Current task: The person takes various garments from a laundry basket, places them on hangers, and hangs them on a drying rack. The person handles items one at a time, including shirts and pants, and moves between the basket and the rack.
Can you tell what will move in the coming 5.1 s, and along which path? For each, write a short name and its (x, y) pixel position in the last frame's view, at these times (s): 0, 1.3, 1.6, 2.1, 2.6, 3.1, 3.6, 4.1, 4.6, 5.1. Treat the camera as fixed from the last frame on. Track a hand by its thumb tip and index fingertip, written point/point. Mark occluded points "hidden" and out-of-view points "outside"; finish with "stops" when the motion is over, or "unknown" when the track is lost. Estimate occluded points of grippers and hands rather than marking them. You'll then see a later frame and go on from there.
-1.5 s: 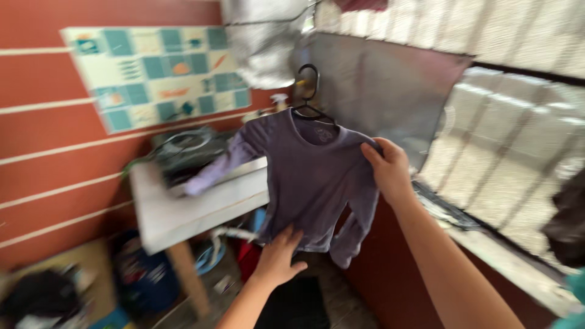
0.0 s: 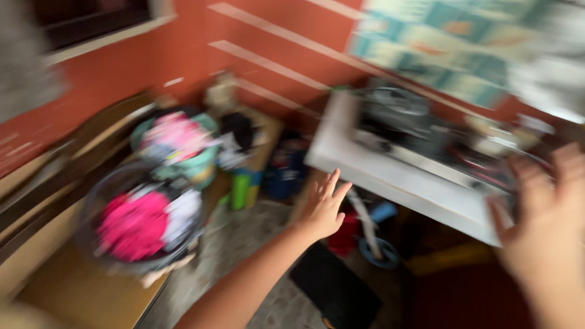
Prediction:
bright pink pants: (135, 226) (134, 230) (182, 193) (305, 210) (375, 224) (353, 227) (336, 213) (410, 222) (563, 313) outside
left hand: (342, 214)/(347, 183) (167, 236)/(164, 235) (228, 221)/(233, 214) (310, 192)/(305, 181) (303, 182)/(302, 176) (334, 190)/(346, 182) (292, 201)/(297, 195) (351, 187)/(350, 182) (480, 260)/(488, 258) (537, 304)/(544, 296)
right hand: (499, 205)/(522, 170) (223, 248)/(221, 235) (252, 192)/(238, 195) (319, 200)/(312, 197) (389, 195)/(391, 182) (348, 208)/(350, 173) (390, 185)/(387, 172) (441, 215)/(444, 212) outside/(538, 326) outside

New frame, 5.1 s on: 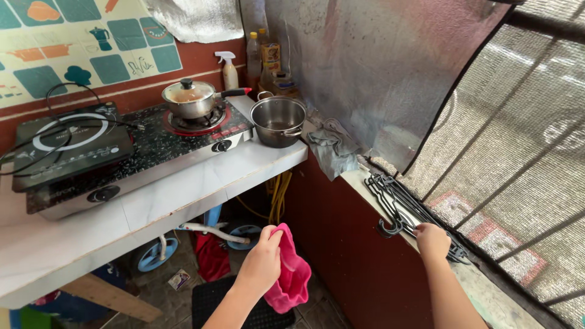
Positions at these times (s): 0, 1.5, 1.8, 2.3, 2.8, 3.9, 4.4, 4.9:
bright pink pants: (289, 274) outside outside outside outside outside outside hidden
black plastic hanger: (411, 219) (169, 307) (179, 304) (193, 296) (168, 272) hidden hidden hidden
left hand: (279, 247)/(282, 232) outside/(33, 302) outside/(54, 286) outside/(86, 292) (86, 305)/(96, 295) (489, 267)/(567, 152) (228, 182)/(204, 98) outside
right hand: (413, 231)/(418, 228) (211, 310)/(215, 308) (223, 311)/(223, 309) (205, 302)/(213, 292) (228, 290)/(214, 262) unknown

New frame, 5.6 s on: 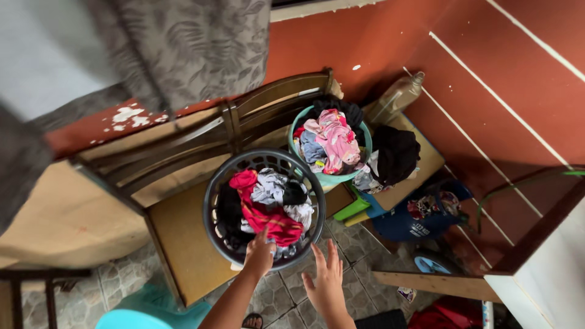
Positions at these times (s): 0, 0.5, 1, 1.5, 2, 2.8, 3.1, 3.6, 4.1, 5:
dark red pants: (267, 218) (261, 198) (370, 305) outside outside outside outside outside outside hidden
left hand: (269, 255)/(275, 247) (295, 231)/(291, 218) (363, 265)/(358, 245) outside outside outside outside outside outside unknown
right hand: (304, 276)/(314, 244) (304, 271)/(321, 239) (389, 290)/(392, 280) outside outside outside outside outside outside unknown

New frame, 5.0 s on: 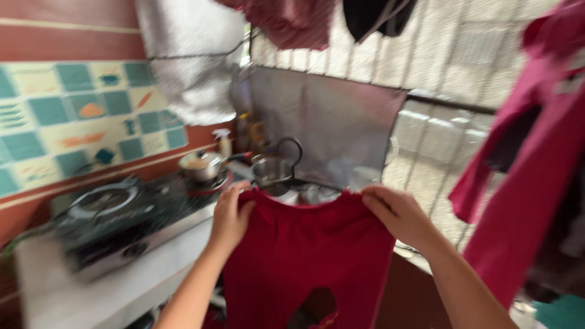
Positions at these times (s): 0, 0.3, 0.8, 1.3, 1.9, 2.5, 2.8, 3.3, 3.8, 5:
dark red pants: (306, 251) (433, 131) (500, 135) hidden hidden hidden hidden hidden hidden hidden
black plastic hanger: (292, 174) (471, 14) outside hidden hidden hidden hidden hidden hidden hidden
light gray shorts: hidden hidden hidden hidden outside outside outside outside outside (139, 298)
left hand: (252, 201)/(243, 182) (362, 172)/(345, 140) (331, 177)/(321, 149) (245, 215)/(224, 186) outside outside outside outside outside (57, 322)/(78, 297)
right hand: (366, 200)/(361, 195) (518, 42)/(516, 43) outside unknown

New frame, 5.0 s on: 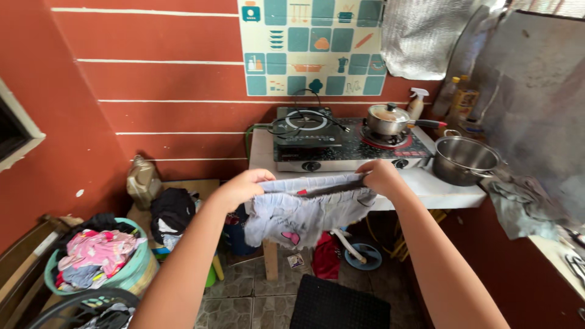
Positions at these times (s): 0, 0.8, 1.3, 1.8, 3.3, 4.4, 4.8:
light gray shorts: (306, 210) (287, 281) (236, 272) (179, 212) stops
gray patterned pants: outside outside outside outside (97, 237) (273, 213) (302, 216)
left hand: (262, 195)/(275, 186) (264, 228)/(265, 224) (162, 313)/(164, 305) outside outside (225, 192)/(230, 193) (284, 215)/(279, 209)
right hand: (368, 180)/(358, 172) (268, 241)/(275, 215) (213, 227)/(206, 225) (124, 267)/(120, 254) (155, 178)/(141, 177) (345, 172)/(337, 165) (357, 178)/(352, 161)

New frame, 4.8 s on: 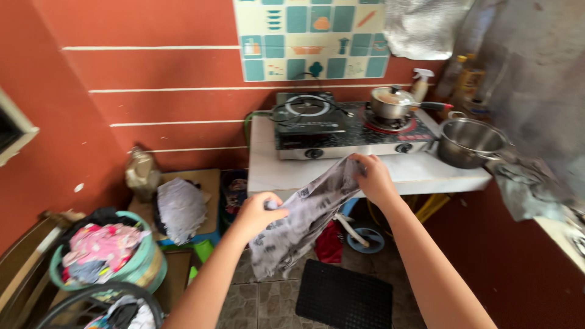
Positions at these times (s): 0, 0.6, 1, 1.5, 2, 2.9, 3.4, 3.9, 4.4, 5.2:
gray patterned pants: (302, 215) (375, 247) (445, 283) (449, 274) (401, 272) (246, 292) (313, 313) (386, 300) (419, 284) (435, 285)
black plastic hanger: hidden hidden hidden outside outside (281, 263) (335, 268) (411, 251) (415, 226) (444, 198)
left hand: (283, 215)/(278, 209) (331, 215)/(336, 208) (422, 233)/(425, 233) (437, 243)/(446, 233) (388, 242)/(402, 224) (203, 260)/(229, 240) (254, 287)/(279, 270) (341, 263)/(344, 250) (338, 236)/(342, 232) (378, 199)/(374, 183)
right hand: (356, 176)/(351, 159) (440, 235)/(423, 213) (539, 282)/(527, 272) outside (574, 265)/(564, 263) (306, 290)/(305, 290) (363, 289)/(354, 278) (475, 271)/(477, 240) (550, 274)/(547, 259) (569, 287)/(544, 273)

